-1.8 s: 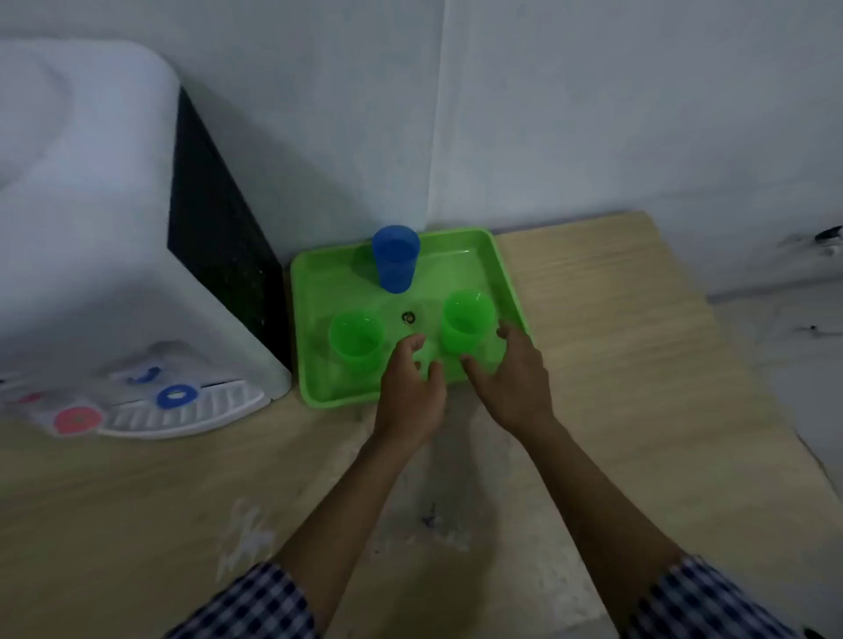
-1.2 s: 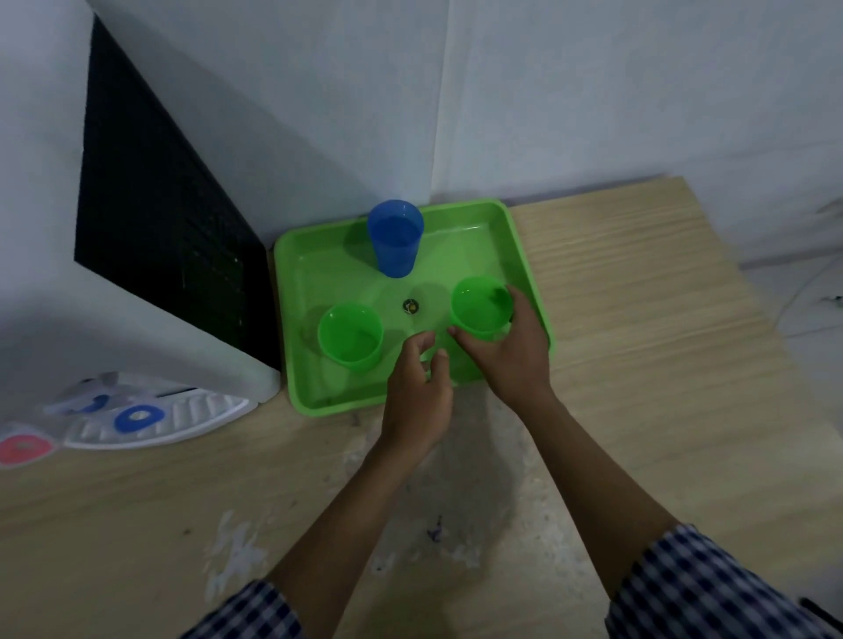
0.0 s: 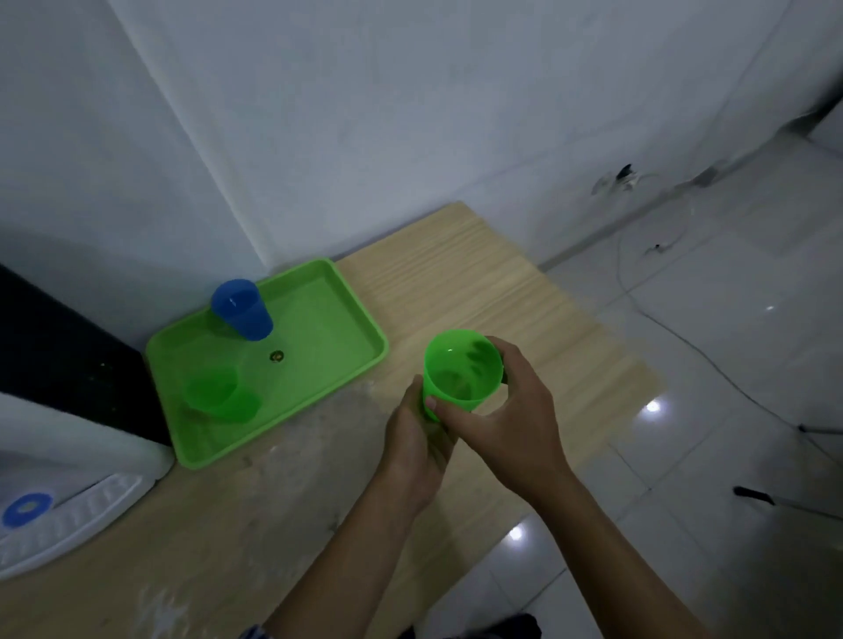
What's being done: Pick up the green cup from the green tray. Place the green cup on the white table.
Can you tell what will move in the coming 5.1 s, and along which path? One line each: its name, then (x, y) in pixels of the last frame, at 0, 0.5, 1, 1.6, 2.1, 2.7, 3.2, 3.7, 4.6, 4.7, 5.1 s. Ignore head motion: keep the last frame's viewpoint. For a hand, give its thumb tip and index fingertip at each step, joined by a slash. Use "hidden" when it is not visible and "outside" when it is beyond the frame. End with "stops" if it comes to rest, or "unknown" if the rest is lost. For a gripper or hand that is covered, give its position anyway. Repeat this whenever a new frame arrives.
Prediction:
green plastic cup: (462, 372) (776, 426) outside outside outside outside outside outside outside outside outside
left hand: (427, 380)/(455, 377) (661, 410)/(698, 412) (819, 379)/outside outside outside outside outside outside outside outside outside
right hand: (428, 405)/(465, 344) (781, 466)/(804, 394) outside outside outside outside outside outside outside outside outside

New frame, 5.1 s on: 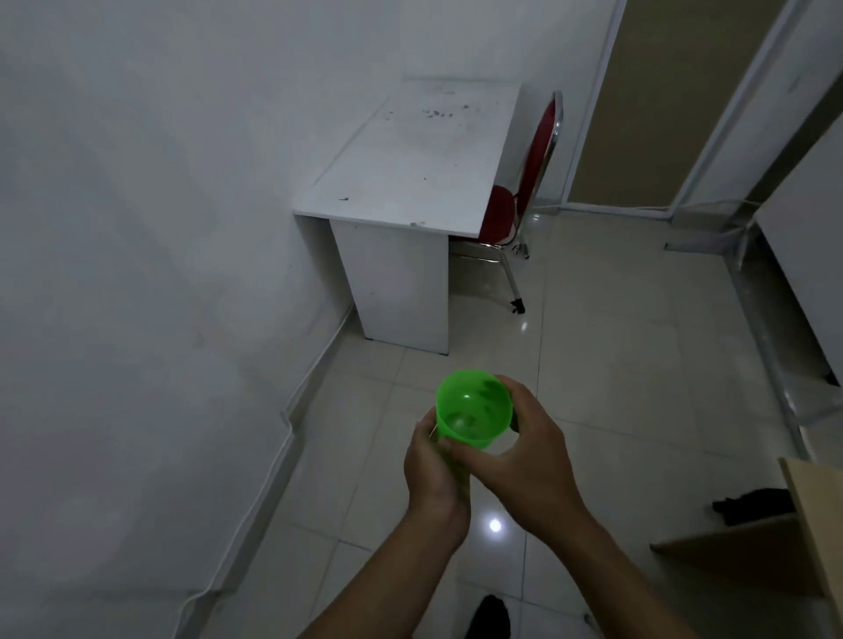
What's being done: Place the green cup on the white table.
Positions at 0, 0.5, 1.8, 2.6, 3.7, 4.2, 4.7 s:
green plastic cup: (473, 410) (483, 301) (475, 178) (462, 157) (454, 147) (452, 149) (456, 140)
left hand: (442, 421)/(462, 412) (458, 285)/(473, 277) (456, 142)/(467, 140) (441, 134)/(434, 131) (439, 135)/(428, 127) (439, 136)/(428, 130) (439, 147)/(431, 145)
right hand: (443, 449)/(474, 383) (468, 271)/(484, 238) (466, 113)/(473, 102) (449, 112)/(456, 106) (441, 113)/(451, 104) (443, 121)/(453, 116) (449, 131)/(451, 129)

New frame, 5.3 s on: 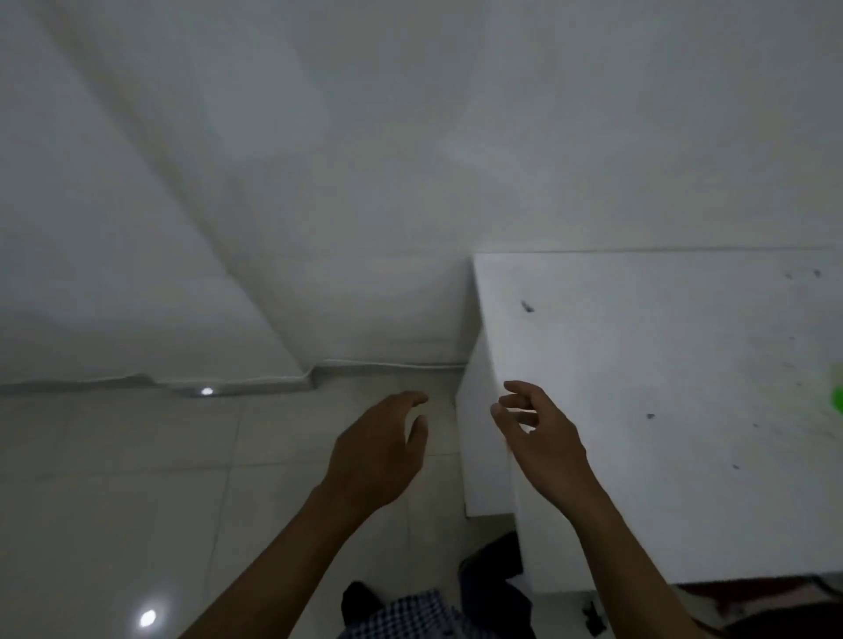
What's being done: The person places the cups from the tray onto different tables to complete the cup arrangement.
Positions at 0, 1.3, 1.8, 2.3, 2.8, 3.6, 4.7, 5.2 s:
left hand: (424, 415)/(425, 390) outside outside outside outside outside unknown
right hand: (495, 407)/(502, 385) outside outside outside outside outside outside unknown

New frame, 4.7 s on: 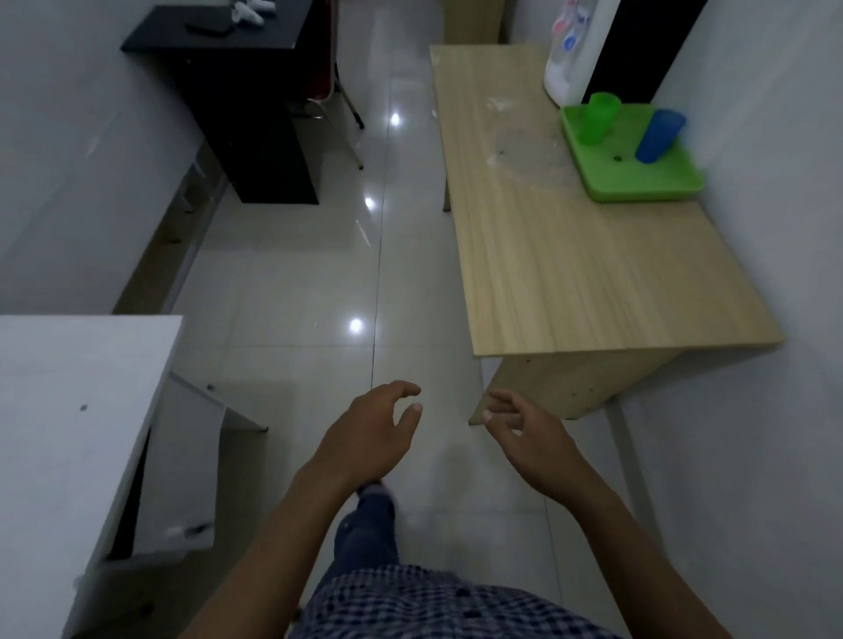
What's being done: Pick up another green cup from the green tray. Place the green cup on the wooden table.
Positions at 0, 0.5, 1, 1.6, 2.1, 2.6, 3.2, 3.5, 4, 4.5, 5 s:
green plastic cup: (598, 119) (598, 119) (598, 119) (598, 119) (598, 119) (600, 119) (608, 102) (615, 117) (592, 163) (502, 229) (377, 334)
left hand: (419, 401)/(421, 383) (396, 223)/(404, 219) (458, 152)/(467, 154) (551, 96)/(559, 96) (577, 79)/(585, 77) (585, 88)/(591, 91) (600, 82)/(612, 82) (608, 96)/(620, 103) (587, 146)/(594, 143) (501, 208)/(498, 223) (383, 305)/(368, 332)
right hand: (485, 412)/(489, 391) (450, 245)/(461, 241) (492, 164)/(500, 166) (576, 99)/(587, 105) (584, 92)/(613, 101) (584, 92)/(612, 95) (594, 54)/(625, 59) (601, 60)/(637, 72) (578, 88)/(617, 110) (487, 135)/(513, 170) (373, 226)/(359, 277)

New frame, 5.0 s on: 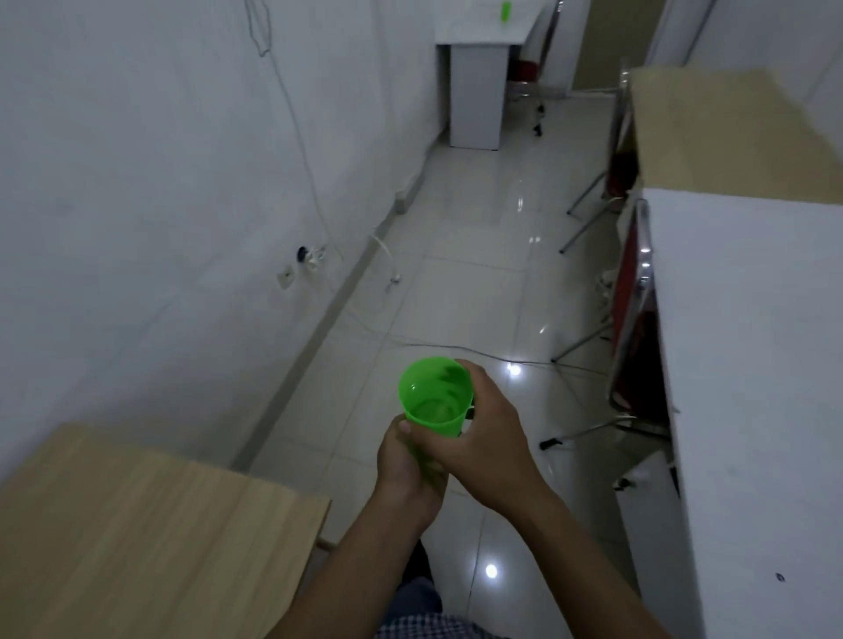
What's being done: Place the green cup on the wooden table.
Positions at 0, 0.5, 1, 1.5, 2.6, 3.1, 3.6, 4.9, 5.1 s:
green plastic cup: (436, 398) (516, 298) (542, 204) (584, 130) (644, 64) (692, 58) (726, 72) (743, 82) (742, 85)
left hand: (423, 416)/(443, 404) (498, 308)/(516, 306) (526, 217)/(543, 217) (572, 142)/(585, 142) (631, 71)/(642, 75) (682, 67)/(691, 70) (715, 80)/(722, 84) (712, 108)/(714, 99) (712, 107)/(713, 99)
right hand: (407, 429)/(436, 368) (490, 291)/(519, 261) (519, 190)/(545, 171) (573, 118)/(590, 100) (627, 55)/(649, 42) (679, 43)/(701, 36) (712, 59)/(735, 49) (729, 80)/(750, 79) (726, 84)/(746, 85)

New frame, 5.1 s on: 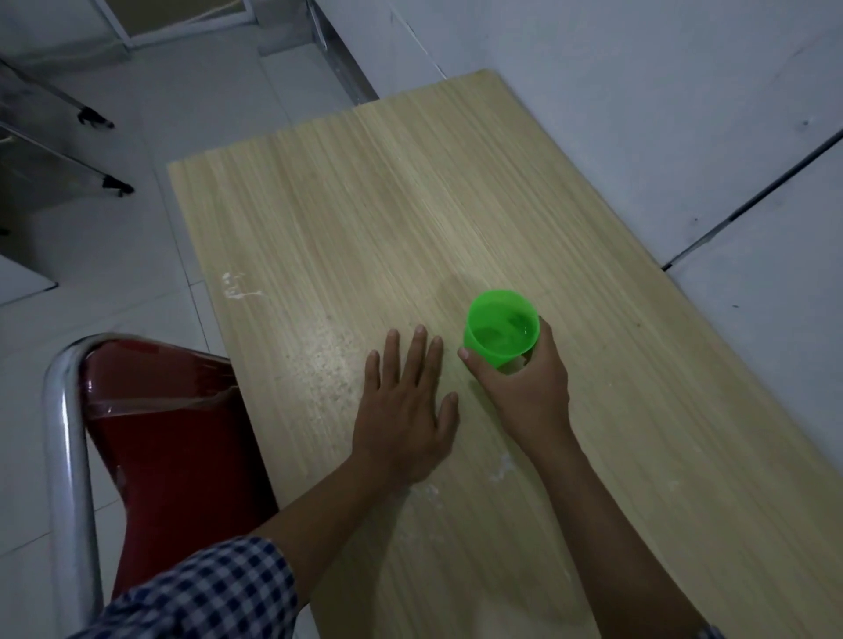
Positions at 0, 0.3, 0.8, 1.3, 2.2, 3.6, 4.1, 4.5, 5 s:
left hand: (452, 396)/(433, 341) (449, 406)/(432, 355) (410, 614)/(426, 568) outside unknown
right hand: (461, 352)/(507, 314) (482, 408)/(517, 372) (499, 586)/(493, 588) outside unknown

